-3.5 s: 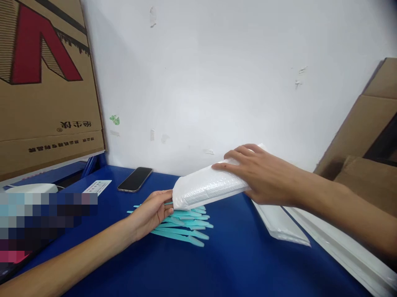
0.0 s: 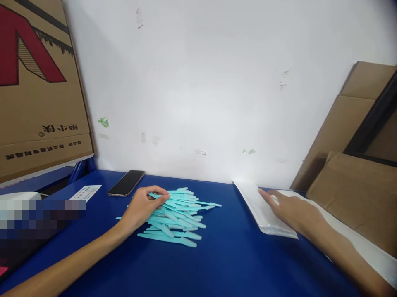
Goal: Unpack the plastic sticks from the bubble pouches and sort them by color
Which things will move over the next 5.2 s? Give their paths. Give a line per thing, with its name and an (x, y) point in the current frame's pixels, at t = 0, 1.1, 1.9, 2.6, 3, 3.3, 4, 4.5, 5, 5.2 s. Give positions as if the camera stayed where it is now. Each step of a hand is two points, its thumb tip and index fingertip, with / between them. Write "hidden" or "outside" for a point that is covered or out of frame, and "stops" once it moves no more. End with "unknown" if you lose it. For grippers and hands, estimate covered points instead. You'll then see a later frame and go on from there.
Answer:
white bubble pouch: (263, 210) (259, 208) (256, 206) (242, 198) (222, 204) (209, 214) (205, 213) (205, 200) (203, 198) (204, 196)
left hand: (172, 196)/(168, 198) (172, 198)/(169, 199) (174, 200)/(170, 205) (173, 197)/(171, 203) (179, 204)/(182, 209) (176, 202)/(175, 211) (175, 203)/(182, 198) (176, 195)/(178, 197) (174, 203)/(179, 198) (170, 207)/(178, 197)
right hand: (266, 196)/(267, 194) (254, 201)/(259, 194) (258, 195)/(258, 187) (250, 196)/(243, 185) (239, 210)/(228, 195) (231, 222)/(218, 206) (229, 232)/(217, 201) (237, 212)/(213, 190) (237, 202)/(211, 185) (239, 199)/(211, 182)

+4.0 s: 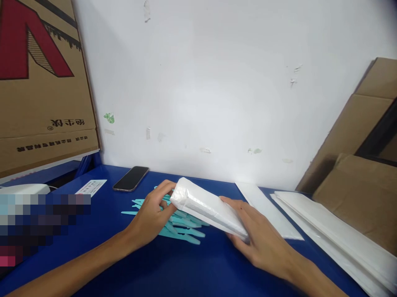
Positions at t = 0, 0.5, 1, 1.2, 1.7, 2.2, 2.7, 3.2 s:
white bubble pouch: (212, 210) (213, 198) (213, 195) (215, 193) (220, 196) (237, 196) (256, 198) (260, 199)
left hand: (180, 200)/(187, 195) (181, 191)/(182, 193) (179, 200)/(183, 195) (174, 204)/(182, 194) (173, 204)/(181, 198) (177, 205)/(181, 200) (177, 204)/(182, 200) (134, 172)/(123, 165)
right hand: (233, 231)/(222, 200) (242, 211)/(218, 188) (242, 201)/(216, 183) (244, 198)/(216, 180) (247, 198)/(218, 182) (263, 193)/(235, 179) (283, 194)/(254, 183) (282, 196)/(257, 187)

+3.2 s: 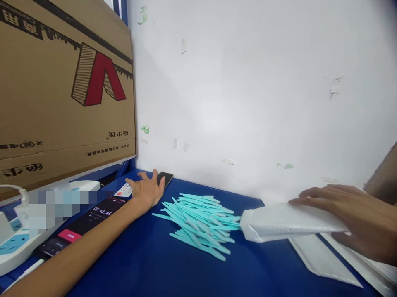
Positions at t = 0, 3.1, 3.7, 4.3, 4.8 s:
white bubble pouch: (294, 221) (381, 257) stops
white bubble pouch: (316, 253) (316, 253) (302, 241) hidden hidden
left hand: (163, 177)/(154, 170) (206, 219)/(210, 220) (206, 218)/(210, 220) (205, 216)/(210, 219) (165, 178)/(157, 169)
right hand: (324, 222)/(291, 207) (286, 213)/(292, 217) (285, 217)/(291, 216) (297, 198)/(294, 195) (285, 207)/(282, 201)

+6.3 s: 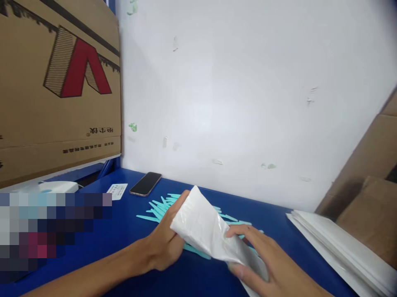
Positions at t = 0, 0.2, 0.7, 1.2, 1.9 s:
white bubble pouch: (218, 239) (214, 234) (229, 217) (227, 202) (222, 202)
left hand: (194, 226)/(199, 225) (192, 214)/(202, 211) (195, 214)/(205, 203) (193, 213)/(198, 195) (190, 214)/(197, 194)
right hand: (233, 271)/(224, 236) (239, 285)/(223, 233) (267, 243)/(238, 213) (262, 214)/(233, 193) (260, 212)/(223, 197)

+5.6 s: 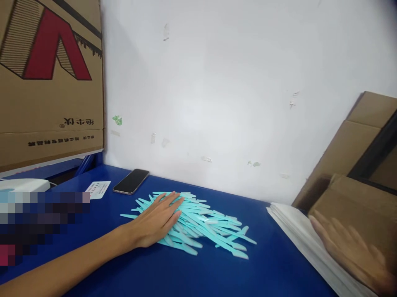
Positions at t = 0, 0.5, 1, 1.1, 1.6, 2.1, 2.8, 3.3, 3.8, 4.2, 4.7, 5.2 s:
turquoise plastic stick: (179, 246) (175, 246) (168, 256) (168, 256) (168, 256) (187, 258) (196, 248) (196, 243) (196, 243) (200, 259) stops
left hand: (181, 215)/(187, 200) (178, 209)/(185, 194) (184, 220)/(191, 205) (184, 222)/(194, 206) (166, 272)/(175, 248) (186, 255)/(190, 253) (189, 243)/(201, 245) (192, 244)/(201, 244) (196, 248)/(203, 242) (197, 261)/(199, 270) (195, 263)/(198, 269) (198, 262)/(194, 268)

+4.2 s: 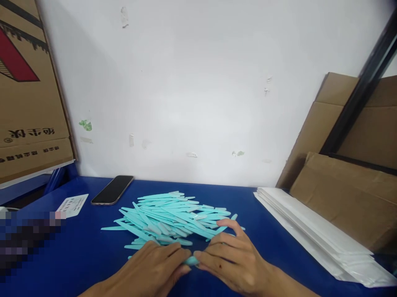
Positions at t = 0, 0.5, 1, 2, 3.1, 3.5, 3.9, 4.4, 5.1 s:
turquoise plastic stick: (187, 261) (189, 262) (190, 262) (187, 257) (189, 252) (185, 252) (187, 253) (182, 249) (181, 270)
clear plastic cap: (195, 261) (197, 262) (198, 262) (199, 259) (202, 254) (202, 254) (203, 254) (203, 248) (202, 276)
left hand: (184, 264)/(187, 271) (184, 265)/(187, 270) (187, 263)/(184, 269) (185, 262)/(192, 254) (181, 257)/(193, 248) (183, 257)/(189, 250) (183, 256)/(191, 251) (182, 251)/(189, 247) (177, 274)/(183, 274)
right hand: (201, 264)/(197, 256) (200, 267)/(197, 259) (200, 263)/(202, 263) (206, 258)/(207, 262) (210, 255)/(209, 261) (210, 257)/(209, 262) (210, 257)/(209, 262) (210, 251)/(209, 255) (207, 266)/(208, 262)

